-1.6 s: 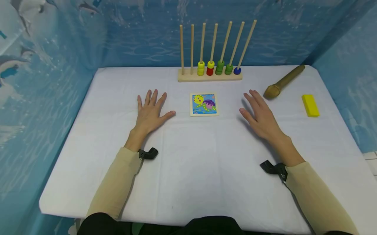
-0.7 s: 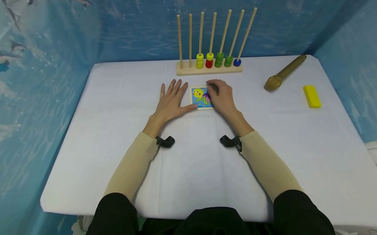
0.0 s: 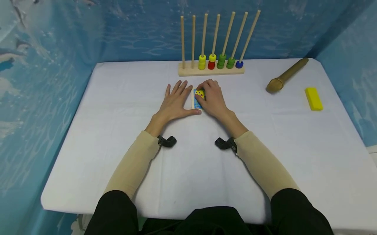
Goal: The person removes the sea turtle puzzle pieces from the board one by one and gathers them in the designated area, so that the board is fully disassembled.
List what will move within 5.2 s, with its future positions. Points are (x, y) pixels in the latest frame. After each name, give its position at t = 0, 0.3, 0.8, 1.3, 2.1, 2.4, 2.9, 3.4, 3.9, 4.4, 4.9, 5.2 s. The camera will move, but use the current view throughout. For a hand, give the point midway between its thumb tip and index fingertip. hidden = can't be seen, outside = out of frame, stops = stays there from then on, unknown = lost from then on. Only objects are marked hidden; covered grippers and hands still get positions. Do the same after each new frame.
puzzle piece with yellow turtle face: (199, 93) (199, 93) (199, 93) (199, 93) (198, 92) (199, 91) (200, 85) (224, 80) (224, 82) stops
right hand: (202, 92) (202, 92) (200, 94) (200, 91) (199, 91) (199, 91) (206, 83) (229, 78) (231, 77) (226, 77) (211, 88) (213, 90)

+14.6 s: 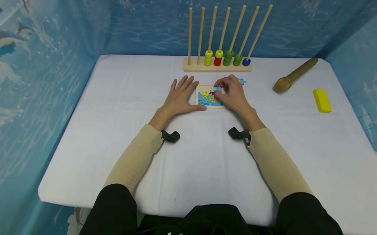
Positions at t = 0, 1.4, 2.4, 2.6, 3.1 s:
blue corner puzzle piece with purple tab: (217, 89) (219, 88) (250, 79) stops
right hand: (221, 89) (220, 88) (258, 72) (258, 75) (257, 72)

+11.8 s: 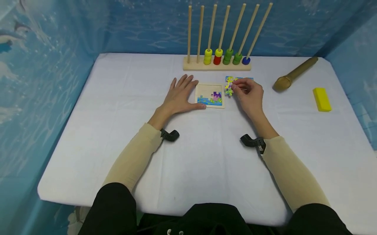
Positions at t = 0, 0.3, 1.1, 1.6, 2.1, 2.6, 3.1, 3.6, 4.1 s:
yellow, green and purple puzzle piece: (229, 89) (244, 89) (241, 89) hidden hidden hidden hidden hidden (242, 90)
puzzle piece with purple turtle shell: (217, 95) (217, 95) (217, 95) (217, 95) (218, 95) (217, 94) (217, 95) (233, 85) (253, 88)
right hand: (239, 84) (254, 83) (252, 83) (229, 94) (227, 96) (227, 95) (229, 94) (243, 84) (265, 84)

